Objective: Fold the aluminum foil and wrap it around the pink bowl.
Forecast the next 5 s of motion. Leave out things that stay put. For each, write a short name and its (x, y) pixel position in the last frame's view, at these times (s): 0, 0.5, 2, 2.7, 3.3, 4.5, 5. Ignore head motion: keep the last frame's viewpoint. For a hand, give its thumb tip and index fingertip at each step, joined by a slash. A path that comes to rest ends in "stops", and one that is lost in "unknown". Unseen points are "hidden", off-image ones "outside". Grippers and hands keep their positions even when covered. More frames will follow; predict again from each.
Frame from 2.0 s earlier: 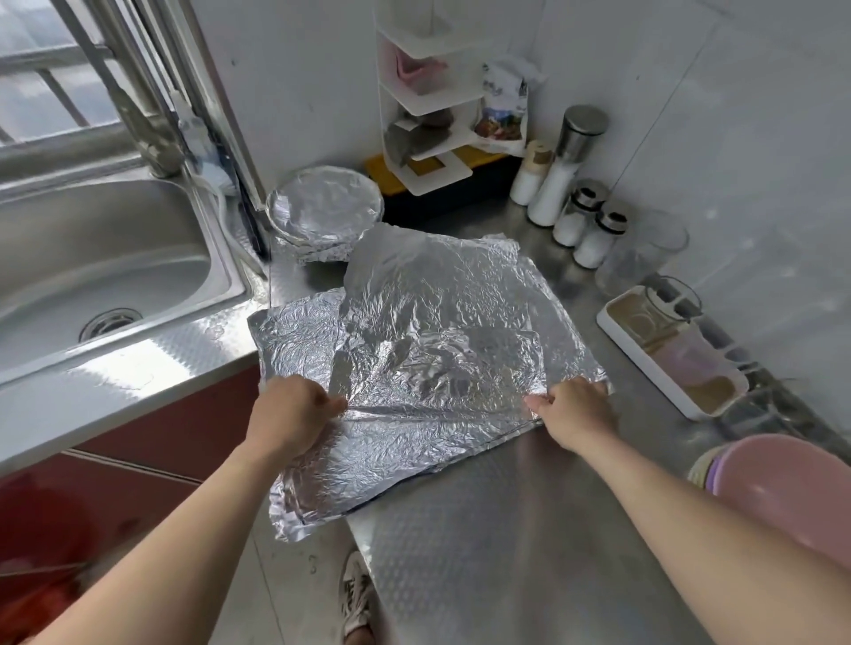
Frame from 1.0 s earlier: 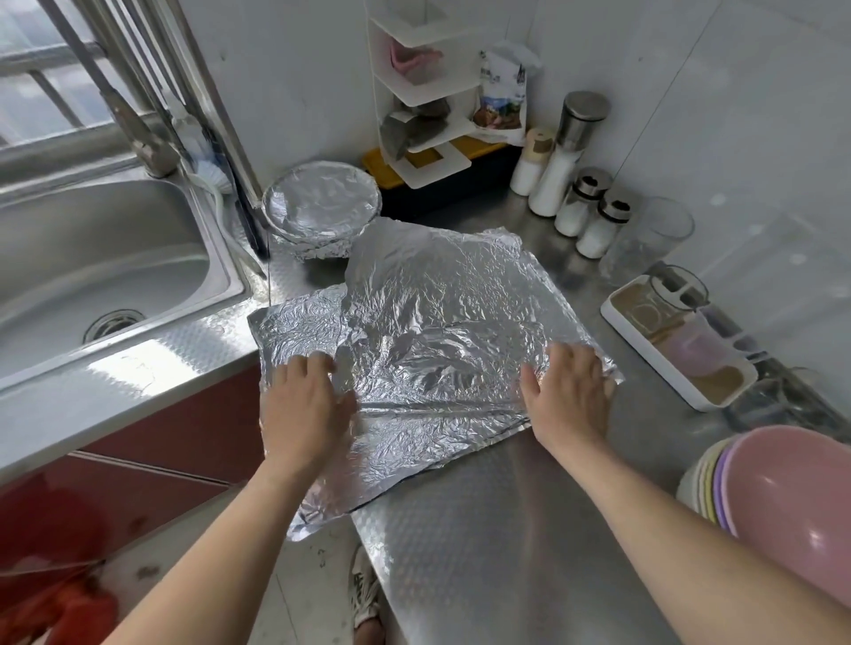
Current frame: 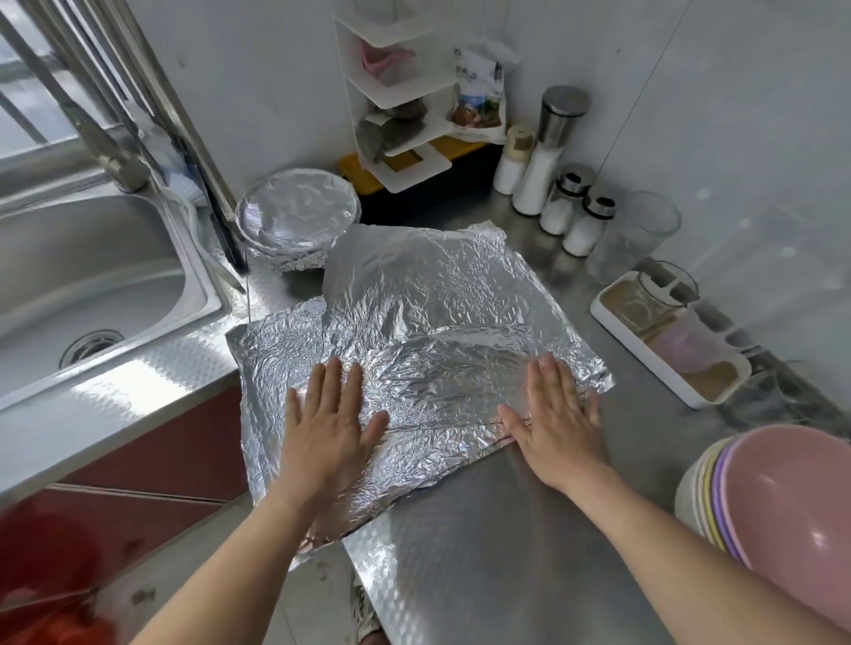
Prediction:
crinkled aluminum foil sheet: (432, 327) (432, 324) (448, 347) (448, 347) (448, 347) (452, 323) (503, 184)
pink plastic bowl: (800, 521) (800, 521) outside (579, 513) (615, 506) (591, 458) (633, 497)
left hand: (384, 406)/(355, 356) (410, 419)/(391, 369) outside/(807, 581) (502, 525)/(485, 463) (452, 485)/(468, 468) (446, 381)/(451, 376) (449, 294)/(451, 305)
right hand: (503, 401)/(537, 354) (484, 410)/(512, 364) (850, 448)/(807, 443) (653, 497)/(615, 446) (498, 473)/(506, 407) (508, 483)/(507, 405) (605, 407)/(553, 407)

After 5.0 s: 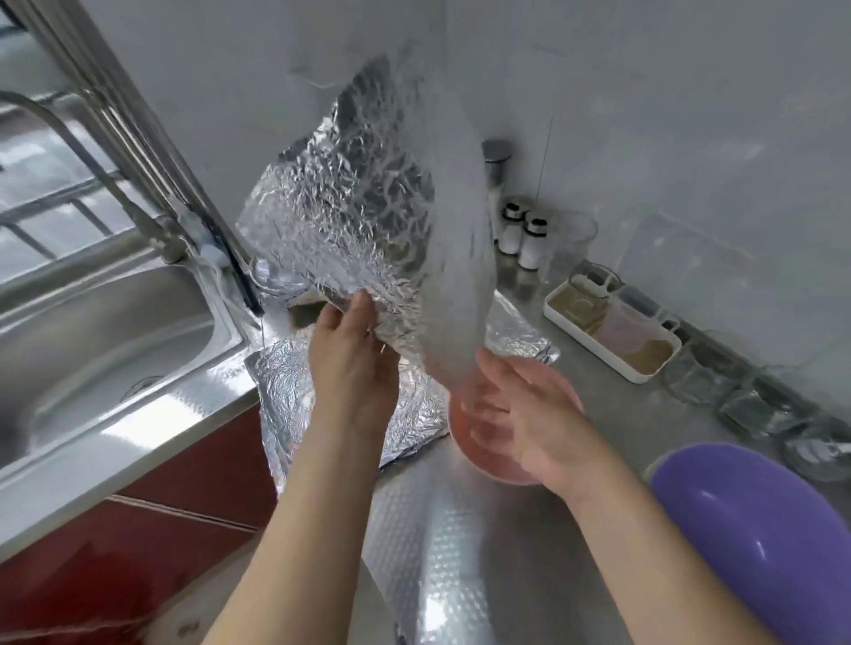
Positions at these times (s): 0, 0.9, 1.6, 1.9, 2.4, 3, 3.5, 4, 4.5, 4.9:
crinkled aluminum foil sheet: (379, 219) (484, 375) (455, 432) (457, 437) (457, 443) (439, 441) (446, 444) (451, 443) (451, 442) (455, 436)
left hand: (372, 294)/(367, 298) (416, 477)/(399, 457) (364, 510)/(337, 462) (370, 516)/(328, 445) (500, 516)/(499, 472) (466, 509)/(462, 472) (455, 515)/(452, 504) (465, 511)/(461, 499) (459, 504)/(462, 485) (463, 501)/(454, 495)
right hand: (475, 353)/(464, 369) (531, 421)/(537, 416) (548, 457)/(586, 435) (555, 465)/(600, 432) (558, 478)/(597, 427) (504, 453)/(531, 420) (513, 465)/(541, 414) (523, 463)/(554, 413) (491, 479)/(486, 462) (476, 504)/(477, 500)

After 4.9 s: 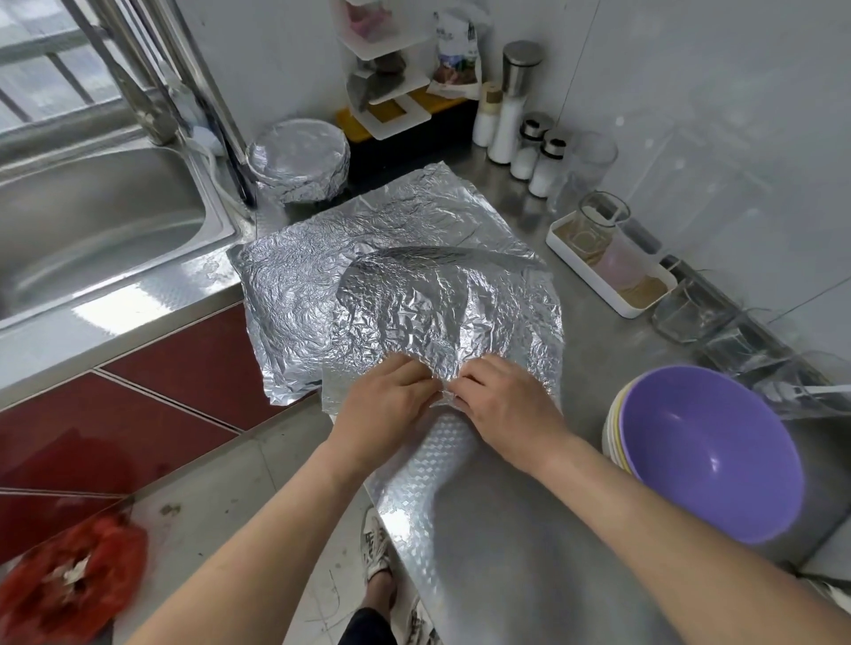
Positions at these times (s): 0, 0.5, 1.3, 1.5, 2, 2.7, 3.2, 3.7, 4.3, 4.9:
crinkled aluminum foil sheet: (447, 327) (453, 324) (449, 332) (451, 330) (455, 339) (464, 336) (460, 333) (456, 322) (472, 320) (472, 333)
left hand: (446, 391)/(438, 389) (436, 388)/(430, 397) (438, 398)/(442, 392) (407, 394)/(422, 389) (443, 381)/(451, 348) (450, 391)/(464, 354) (449, 389)/(460, 374) (424, 386)/(444, 374) (441, 383)/(442, 379) (404, 386)/(417, 376)
right hand: (457, 400)/(459, 396) (452, 394)/(458, 406) (455, 393)/(458, 396) (460, 395)/(463, 386) (505, 354)/(555, 350) (522, 324)/(545, 277) (484, 349)/(471, 338) (463, 382)/(457, 370) (471, 384)/(473, 381) (481, 392)/(476, 382)

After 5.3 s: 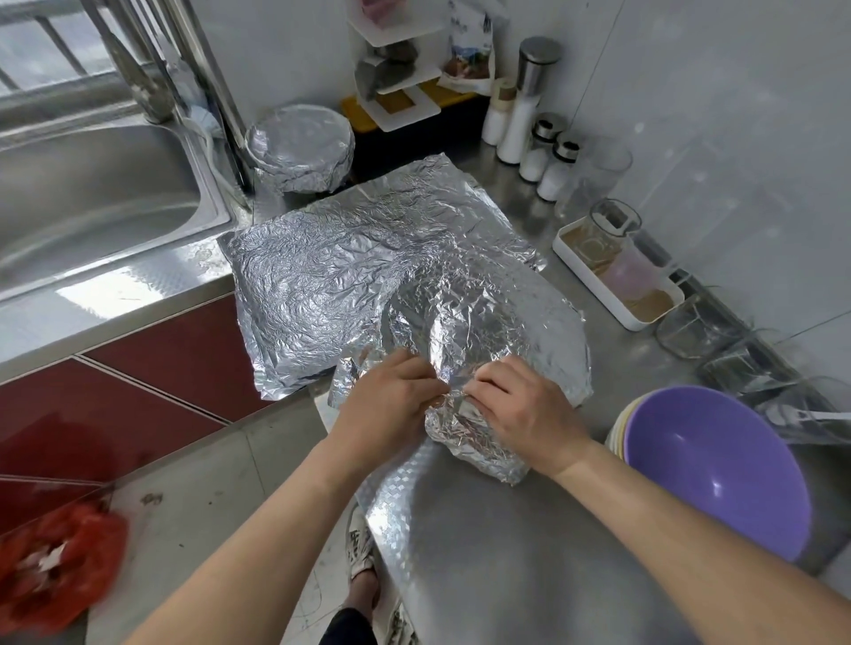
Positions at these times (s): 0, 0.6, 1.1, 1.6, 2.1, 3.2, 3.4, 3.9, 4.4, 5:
crinkled aluminum foil sheet: (468, 339) (466, 341) (466, 350) (464, 349) (466, 351) (455, 345) (457, 346) (462, 353) (469, 363) (476, 367)
left hand: (436, 399)/(447, 391) (440, 386)/(442, 382) (403, 386)/(423, 381) (391, 387)/(415, 381) (425, 394)/(427, 387) (442, 388)/(446, 381) (445, 389)/(447, 385) (445, 392)/(450, 393) (425, 401)/(438, 395) (458, 420)/(470, 422)
right hand: (477, 396)/(473, 391) (453, 387)/(452, 383) (441, 396)/(441, 390) (438, 394)/(435, 390) (440, 396)/(441, 394) (456, 388)/(457, 384) (453, 397)/(456, 388) (491, 405)/(478, 404) (477, 411)/(476, 407) (491, 420)/(487, 424)

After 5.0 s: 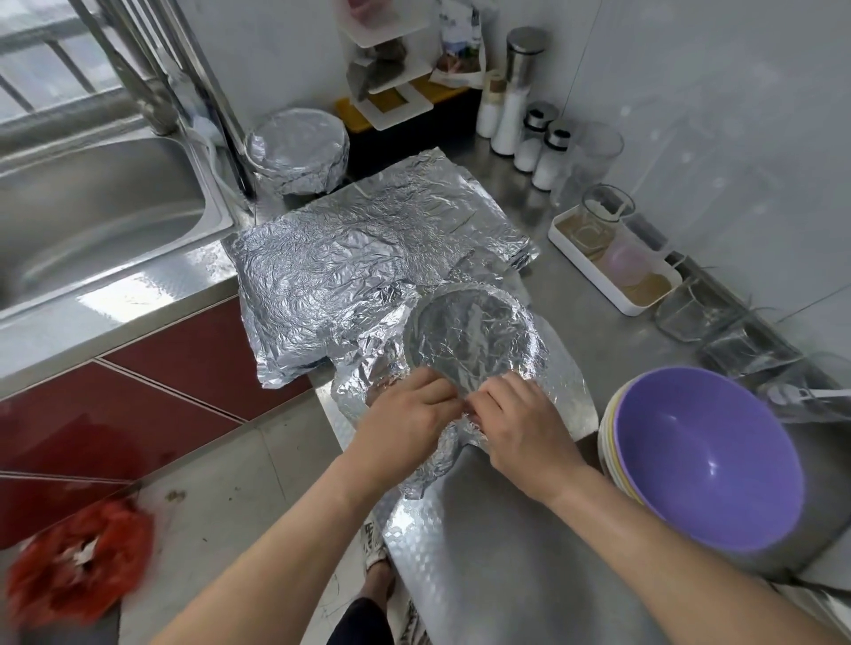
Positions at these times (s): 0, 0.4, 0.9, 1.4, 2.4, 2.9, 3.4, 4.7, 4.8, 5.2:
crinkled aluminum foil sheet: (468, 355) (460, 352) (459, 355) (450, 354) (453, 349) (450, 347) (446, 356) stops
left hand: (451, 407)/(463, 408) (425, 401)/(438, 396) (428, 416)/(444, 407) (448, 412)/(447, 406) (452, 405)/(446, 409) (445, 409)/(443, 402) (467, 427)/(457, 431) (494, 397)/(490, 400) (507, 392)/(500, 401) (496, 406)/(513, 385)
right hand: (485, 407)/(480, 410) (466, 413)/(459, 409) (455, 405)/(459, 409) (465, 408)/(469, 412) (469, 402)/(473, 408) (458, 400)/(460, 400) (487, 408)/(483, 412) (520, 380)/(531, 340) (525, 377)/(534, 342) (526, 368)/(523, 343)

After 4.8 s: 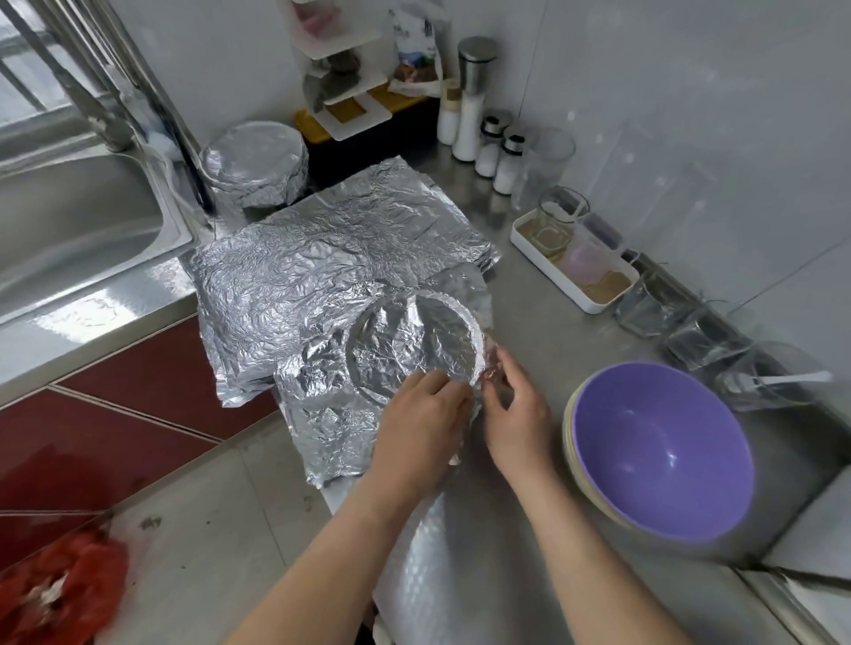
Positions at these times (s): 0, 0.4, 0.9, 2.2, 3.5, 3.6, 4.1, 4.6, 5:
crinkled aluminum foil sheet: (404, 359) (402, 362) (400, 371) (410, 383) (411, 389) (411, 391) (409, 399) (416, 418) (418, 430)
left hand: (467, 397)/(462, 406) (459, 411)/(474, 389) (475, 403)/(486, 380) (404, 367)/(379, 338) (395, 354)/(372, 323) (394, 355)/(373, 322) (403, 355)/(389, 317) (397, 363)/(384, 333) (397, 334)/(401, 339)
right hand: (487, 381)/(495, 344) (489, 371)/(486, 346) (495, 350)/(481, 342) (480, 398)/(468, 357) (486, 347)/(476, 372) (486, 345)/(465, 361) (456, 318)/(452, 305) (442, 325)/(433, 317) (429, 334)/(426, 337)

